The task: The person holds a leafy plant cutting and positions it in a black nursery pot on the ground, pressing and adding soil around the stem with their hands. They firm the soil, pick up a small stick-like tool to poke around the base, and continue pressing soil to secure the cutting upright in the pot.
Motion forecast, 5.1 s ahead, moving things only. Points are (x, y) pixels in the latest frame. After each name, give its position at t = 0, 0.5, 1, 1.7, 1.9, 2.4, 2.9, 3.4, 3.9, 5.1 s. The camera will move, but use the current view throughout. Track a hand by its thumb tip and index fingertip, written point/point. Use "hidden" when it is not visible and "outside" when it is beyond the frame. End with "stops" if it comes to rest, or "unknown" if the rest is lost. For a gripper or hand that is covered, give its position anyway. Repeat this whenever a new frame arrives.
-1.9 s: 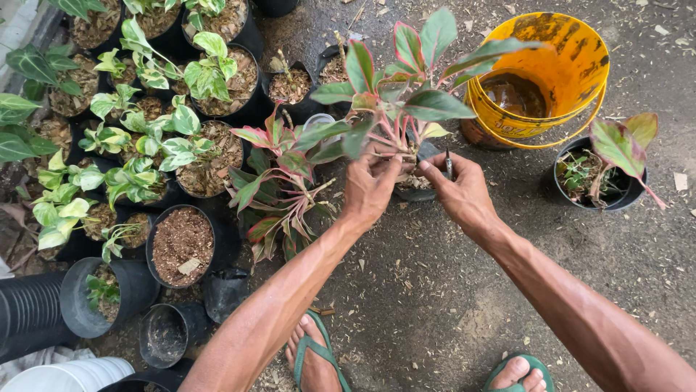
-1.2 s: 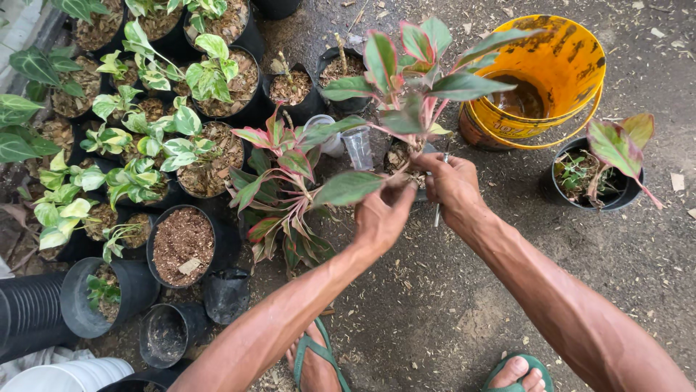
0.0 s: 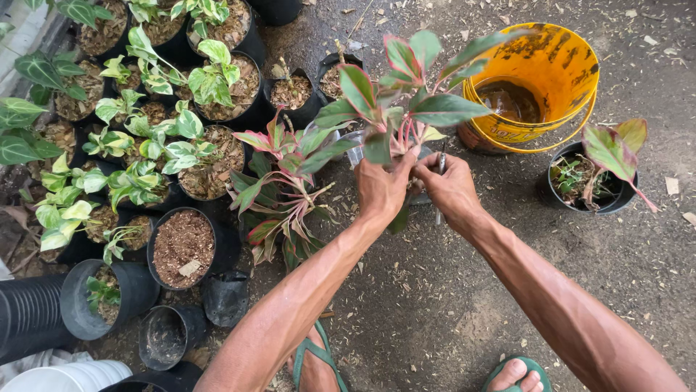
small dark-bladed knife: (442, 170) (433, 179) (456, 157) (682, 144) (651, 133) hidden hidden hidden hidden hidden
single long green leaf: (399, 218) (414, 215) (430, 212) (582, 185) (574, 195) stops
left hand: (416, 152)/(408, 155) (419, 152)/(410, 144) (406, 152)/(406, 150) (414, 166)/(402, 152) (414, 168)/(403, 150) (414, 165)/(410, 159) (398, 155)/(403, 151) (405, 159)/(406, 158) (406, 171)/(407, 169) (400, 153)/(398, 147)
right hand: (414, 166)/(417, 173) (417, 163)/(413, 168) (432, 151)/(436, 159) (649, 123)/(658, 128) (617, 119)/(622, 121) (420, 167)/(423, 157) (417, 169)/(412, 148) (429, 168)/(423, 155) (425, 161)/(429, 162) (414, 162)/(414, 160)

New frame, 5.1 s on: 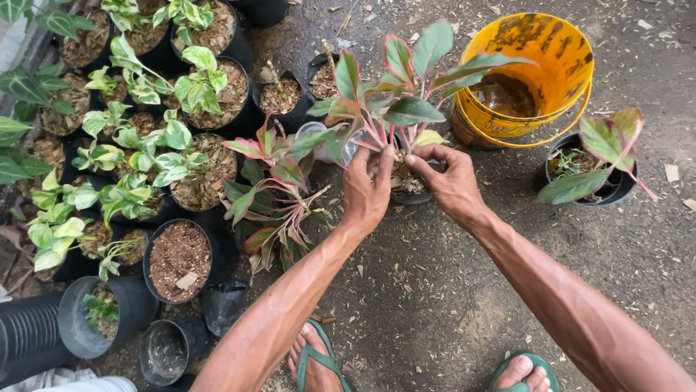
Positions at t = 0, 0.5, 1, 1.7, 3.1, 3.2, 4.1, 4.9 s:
small dark-bladed knife: hidden hidden hidden (438, 163) hidden hidden hidden (426, 197)
pink-stemmed leafy cutting: (424, 89) (421, 97) (420, 95) (416, 95) (407, 91) (410, 92) (408, 97) (410, 103)
right hand: (410, 160)/(410, 158) (411, 161)/(410, 160) (427, 170)/(434, 171) (403, 164)/(406, 166) (408, 155)/(408, 162) (408, 154)/(411, 162) (427, 171)/(413, 174) (409, 174)/(404, 159)

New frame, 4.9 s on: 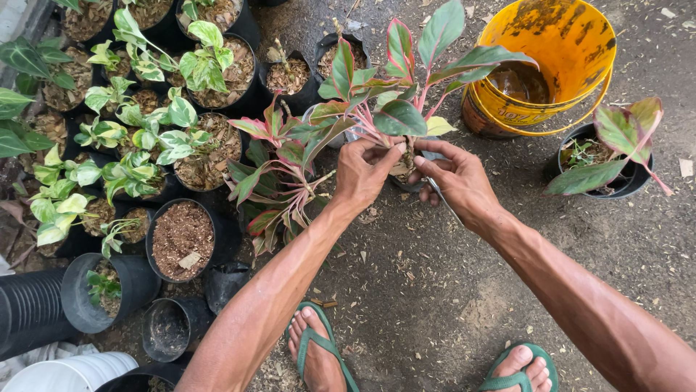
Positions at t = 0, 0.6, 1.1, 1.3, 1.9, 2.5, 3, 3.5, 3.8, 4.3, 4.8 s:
small dark-bladed knife: (434, 185) (435, 186) (435, 185) (434, 185) hidden hidden hidden hidden hidden hidden (463, 190)
pink-stemmed leafy cutting: (422, 87) (423, 88) (425, 89) (424, 90) (430, 92) (441, 92) (434, 90) (434, 91) (435, 88) (426, 100) (448, 84)
left hand: (401, 148)/(400, 145) (402, 149)/(401, 146) (403, 149)/(400, 149) (402, 148)/(401, 149) (404, 152)/(400, 154) (408, 155)/(405, 152) (412, 152)/(402, 144) (409, 151)/(408, 149) (406, 151)/(409, 151) (413, 150)/(404, 140) (419, 154)/(412, 137)
right hand: (418, 161)/(413, 146) (420, 162)/(412, 148) (419, 163)/(412, 151) (419, 162)/(413, 150) (417, 162)/(411, 156) (419, 160)/(416, 157) (420, 162)/(417, 164) (417, 159)/(416, 164) (415, 159)/(413, 161) (425, 160)/(421, 158) (440, 127)/(433, 131)

